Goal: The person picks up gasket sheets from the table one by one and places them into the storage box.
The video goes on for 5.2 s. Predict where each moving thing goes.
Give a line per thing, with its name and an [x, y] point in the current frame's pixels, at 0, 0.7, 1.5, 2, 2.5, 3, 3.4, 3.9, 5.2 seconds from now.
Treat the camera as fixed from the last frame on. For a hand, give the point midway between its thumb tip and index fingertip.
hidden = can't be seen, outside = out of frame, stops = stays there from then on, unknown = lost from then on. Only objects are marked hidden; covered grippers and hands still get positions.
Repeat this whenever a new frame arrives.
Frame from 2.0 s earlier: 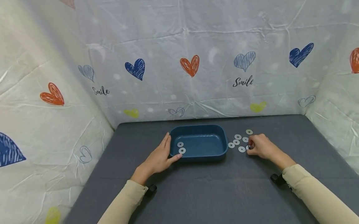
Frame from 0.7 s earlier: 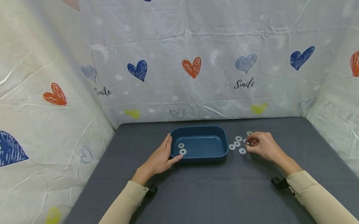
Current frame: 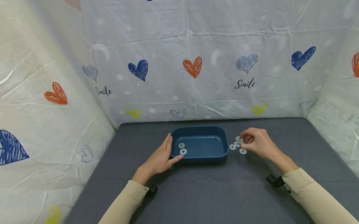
silver ring gasket: [242, 140] [230, 139] [216, 139] [207, 140] [197, 139] [190, 139] [189, 140] [188, 144] [189, 145]
right hand: [227, 140] [217, 140] [204, 139] [194, 140] [184, 139] [177, 138] [176, 139] [176, 143] [190, 145]

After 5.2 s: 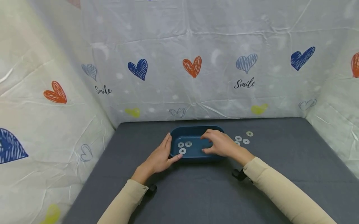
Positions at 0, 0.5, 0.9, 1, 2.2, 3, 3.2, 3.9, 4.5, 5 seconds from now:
silver ring gasket: [242, 151] [242, 151] [242, 151] [242, 151] [242, 151] [241, 151] [241, 151] [240, 145] [228, 139] [216, 139]
right hand: [190, 144] [202, 147] [215, 147] [218, 148] [227, 148] [228, 150] [228, 150] [226, 146] [214, 140] [203, 139]

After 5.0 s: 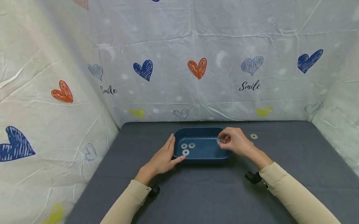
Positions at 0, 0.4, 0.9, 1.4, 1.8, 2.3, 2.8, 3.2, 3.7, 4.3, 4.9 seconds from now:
silver ring gasket: [220, 141] [211, 143] [198, 147] [195, 150] stops
right hand: [207, 141] [197, 142] [186, 146] [182, 149] [181, 151] [186, 149] [201, 150] [216, 148] [231, 144] [235, 141] [235, 143]

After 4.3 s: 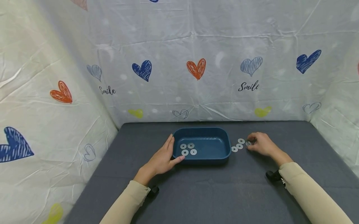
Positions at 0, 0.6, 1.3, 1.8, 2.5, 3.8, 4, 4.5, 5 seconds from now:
silver ring gasket: [248, 143] [249, 144] [249, 143] [247, 141] [235, 141] [212, 142] [210, 142] [205, 141] [201, 141]
right hand: [234, 142] [234, 143] [234, 142] [231, 141] [221, 141] [198, 141] [197, 142] [191, 141] [188, 140]

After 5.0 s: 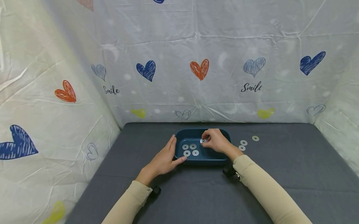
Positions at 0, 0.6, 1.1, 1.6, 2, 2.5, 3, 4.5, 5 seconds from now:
right hand: [190, 140] [187, 143] [189, 143] [202, 145] [213, 145] [225, 147] stops

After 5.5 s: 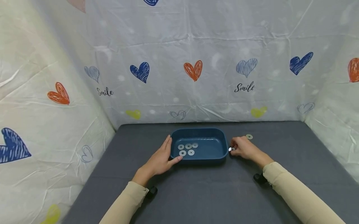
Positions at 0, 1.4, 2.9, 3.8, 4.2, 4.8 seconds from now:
silver ring gasket: [231, 149] [233, 144] [220, 141] [205, 143] [198, 147] [197, 150]
right hand: [219, 148] [220, 144] [206, 141] [191, 143] [186, 147] [185, 149]

